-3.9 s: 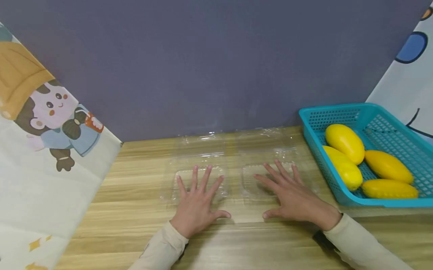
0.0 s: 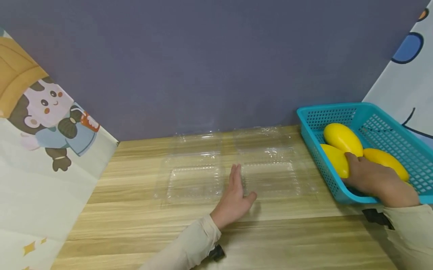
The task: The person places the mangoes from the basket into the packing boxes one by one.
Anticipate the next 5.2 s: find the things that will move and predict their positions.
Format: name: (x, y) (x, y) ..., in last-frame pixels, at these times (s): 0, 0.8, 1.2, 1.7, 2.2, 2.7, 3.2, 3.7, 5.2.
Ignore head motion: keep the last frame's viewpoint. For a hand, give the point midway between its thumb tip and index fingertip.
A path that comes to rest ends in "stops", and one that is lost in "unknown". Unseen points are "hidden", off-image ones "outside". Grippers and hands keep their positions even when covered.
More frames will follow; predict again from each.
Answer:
large bright yellow mango: (336, 161) (338, 161) (337, 158) (338, 157) (343, 149) (341, 144) (331, 146) (324, 147) (286, 164)
left hand: (249, 178) (250, 178) (250, 178) (249, 178) (249, 177) (246, 174) (241, 170) stops
right hand: (348, 166) (352, 171) (349, 166) (354, 164) (360, 157) (356, 149) (345, 149) (336, 151) (295, 167)

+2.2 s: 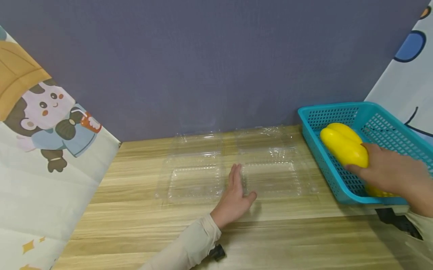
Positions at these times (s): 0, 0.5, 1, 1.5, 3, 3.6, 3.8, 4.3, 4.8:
large bright yellow mango: (345, 149) (342, 144) (333, 146) (325, 147) (286, 164) (272, 175) (272, 175) (266, 176) (259, 176)
left hand: (250, 178) (246, 174) (241, 170) stops
right hand: (362, 157) (358, 149) (347, 149) (337, 151) (296, 167) (282, 175) (281, 175) (277, 175) (275, 182)

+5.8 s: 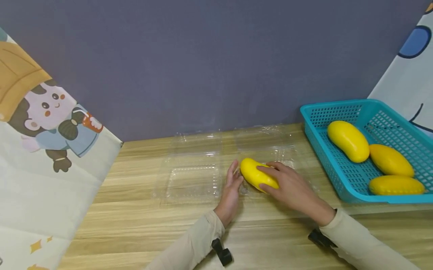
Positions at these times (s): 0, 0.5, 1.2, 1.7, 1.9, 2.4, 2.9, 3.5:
right hand: (262, 177) (263, 176) (265, 176) (267, 175) (267, 175) (269, 174) (287, 163) (370, 137)

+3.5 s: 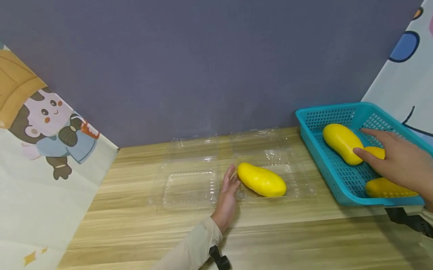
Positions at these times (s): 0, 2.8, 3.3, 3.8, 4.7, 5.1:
small orange-yellow mango: (376, 154) (355, 164) (347, 167) (340, 173) (338, 169) (341, 162)
right hand: (363, 139) (365, 166) (353, 170) (347, 177) (343, 172) (350, 165)

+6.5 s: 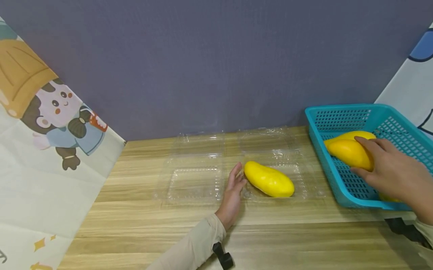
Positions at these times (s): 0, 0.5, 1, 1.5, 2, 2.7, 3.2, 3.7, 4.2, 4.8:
small orange-yellow mango: (351, 154) (347, 152) (321, 165) (294, 171) (288, 169) (285, 166) (284, 168) stops
right hand: (360, 155) (354, 155) (322, 166) (297, 171) (292, 170) (290, 165) (287, 168) (283, 172) (283, 171) (281, 174)

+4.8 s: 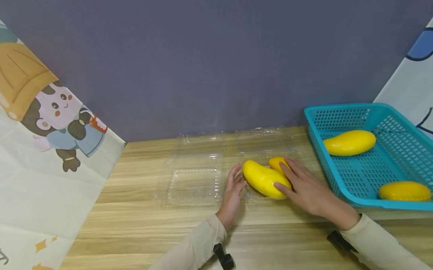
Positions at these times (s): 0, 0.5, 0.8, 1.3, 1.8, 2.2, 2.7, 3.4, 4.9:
large bright yellow mango: (266, 180) (265, 181) (262, 179) (260, 183) (260, 183) (260, 183) (260, 183) (260, 183) (256, 167)
small orange-yellow mango: (281, 167) (281, 168) (279, 168) (283, 176) (283, 176) (283, 176) (283, 176) (283, 176) (278, 160)
left hand: (245, 173) (247, 169) (242, 165) (237, 149) (236, 149) (235, 148) (232, 143) (228, 133) (237, 152)
right hand: (281, 174) (280, 174) (277, 173) (290, 146) (298, 145) (301, 141) (303, 139) (310, 130) (302, 146)

